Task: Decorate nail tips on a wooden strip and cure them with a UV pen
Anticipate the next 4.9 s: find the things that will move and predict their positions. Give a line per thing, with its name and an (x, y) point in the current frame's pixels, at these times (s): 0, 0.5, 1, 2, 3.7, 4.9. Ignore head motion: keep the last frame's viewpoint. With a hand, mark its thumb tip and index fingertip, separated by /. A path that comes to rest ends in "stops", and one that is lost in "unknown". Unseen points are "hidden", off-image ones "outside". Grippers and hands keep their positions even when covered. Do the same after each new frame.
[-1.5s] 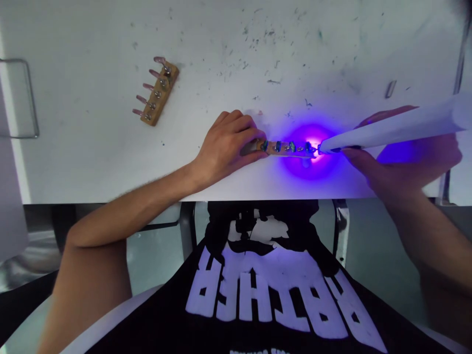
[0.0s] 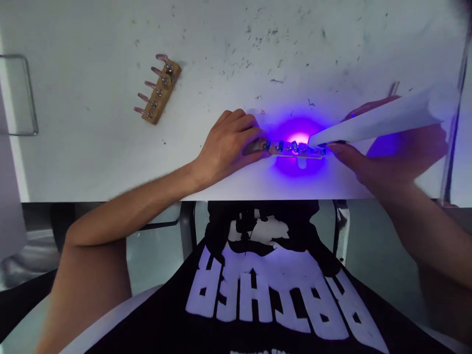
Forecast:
white UV pen: (383, 118) (394, 132) (360, 123) (367, 98) (350, 123) (344, 109)
right hand: (319, 156)/(348, 119) (322, 163)/(349, 130) (308, 160)/(332, 118) (319, 145)/(349, 94) (292, 164)/(319, 116) (294, 144)/(326, 105)

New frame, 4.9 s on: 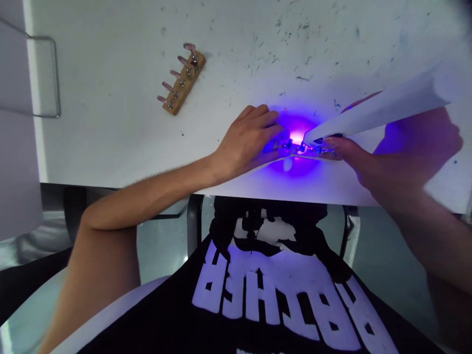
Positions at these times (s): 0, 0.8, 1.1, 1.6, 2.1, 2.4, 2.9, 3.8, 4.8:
white UV pen: (380, 109) (373, 123) (372, 133) (374, 117) (371, 115) (361, 101) (358, 103) (357, 105) (357, 114)
right hand: (319, 142)/(357, 105) (313, 156)/(342, 125) (311, 158)/(338, 127) (309, 155)/(344, 117) (302, 154)/(341, 111) (303, 145)/(344, 105) (302, 148)/(340, 104) (298, 139)/(334, 111) (301, 147)/(334, 115)

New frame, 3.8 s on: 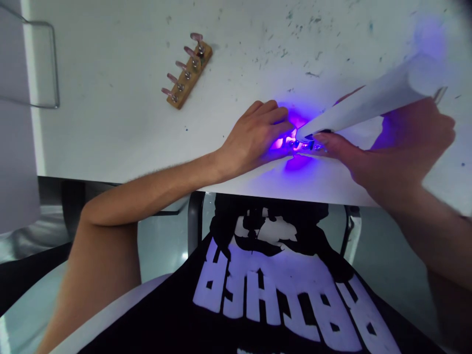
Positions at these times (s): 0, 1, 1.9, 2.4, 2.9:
wooden strip with green nail tips: (302, 147) (302, 147) (303, 146) (309, 146) (316, 142)
white UV pen: (370, 101) (370, 111) (367, 95) (391, 97) outside
left hand: (297, 152)/(289, 139) (297, 150)/(290, 138) (298, 155)/(288, 141) (296, 152)/(290, 141) (291, 144)/(289, 133)
right hand: (307, 136)/(345, 107) (309, 144)/(344, 112) (308, 136)/(345, 105) (320, 140)/(346, 106) (438, 121)/(459, 112)

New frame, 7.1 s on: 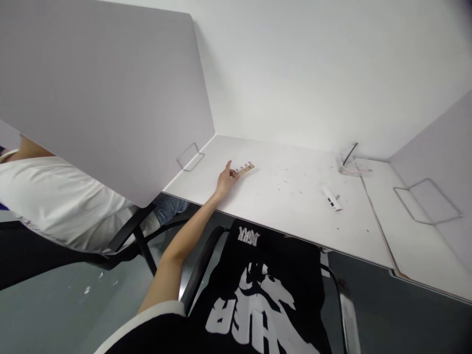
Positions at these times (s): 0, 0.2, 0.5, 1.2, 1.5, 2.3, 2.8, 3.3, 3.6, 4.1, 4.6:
wooden strip with pink nail tips: (244, 170) (269, 178) (298, 201) (294, 203) (293, 201) (293, 192) (293, 192) (292, 193) (290, 192) (289, 187) (289, 187)
small flat metal magnet: (338, 197) (338, 197) (338, 197) (338, 197) (338, 197) (338, 197) (352, 198) (328, 188) (309, 187) stops
left hand: (239, 176)/(231, 161) (259, 184)/(254, 164) (286, 203)/(291, 183) (284, 203)/(288, 181) (277, 200)/(282, 178) (278, 194)/(287, 176) (278, 195)/(287, 178) (278, 193)/(287, 177) (277, 191)/(285, 176) stops

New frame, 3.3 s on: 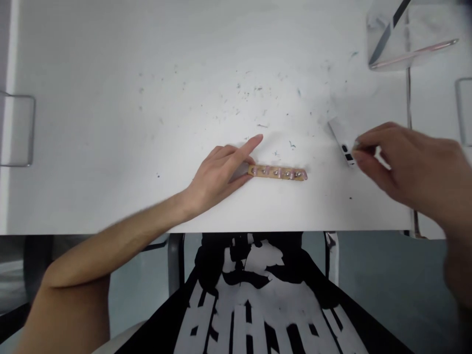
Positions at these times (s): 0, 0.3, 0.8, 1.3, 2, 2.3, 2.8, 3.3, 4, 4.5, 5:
wooden strip with pink nail tips: (277, 172) (273, 169) (271, 161) stops
small flat metal magnet: (357, 146) (314, 151) (308, 166) (309, 157) (306, 160) (306, 161) (305, 166) (305, 168) (304, 161) (304, 162) (303, 165)
left hand: (249, 171)/(263, 137) (245, 168)/(256, 131) (240, 165)/(253, 124) (243, 167)/(256, 126) (246, 167)/(260, 126) stops
right hand: (362, 155)/(362, 150) (318, 160)/(319, 160) (316, 169)/(317, 176) (316, 164)/(314, 161) (309, 163)/(309, 160) (309, 162)/(308, 161) (309, 166)/(308, 165) (309, 169)/(308, 168) (308, 165)/(308, 161) (307, 166)/(307, 163) (306, 169)/(306, 165)

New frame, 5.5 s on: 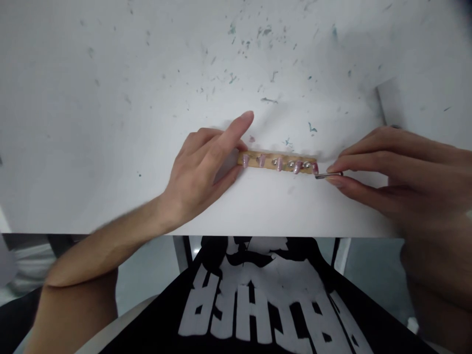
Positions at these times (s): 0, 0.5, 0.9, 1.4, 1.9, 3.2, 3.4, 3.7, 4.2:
small flat metal magnet: (329, 175) (327, 171) (329, 164) (330, 173) (328, 171) (330, 174) (328, 173) (329, 165) (326, 158)
right hand: (325, 177)/(333, 174) (326, 173)/(331, 169) (329, 166)/(337, 162) (327, 175)/(336, 172) (325, 171)/(334, 172) (326, 173)/(339, 173) (325, 173)/(337, 173) (323, 166)/(335, 165) (327, 163)/(331, 162)

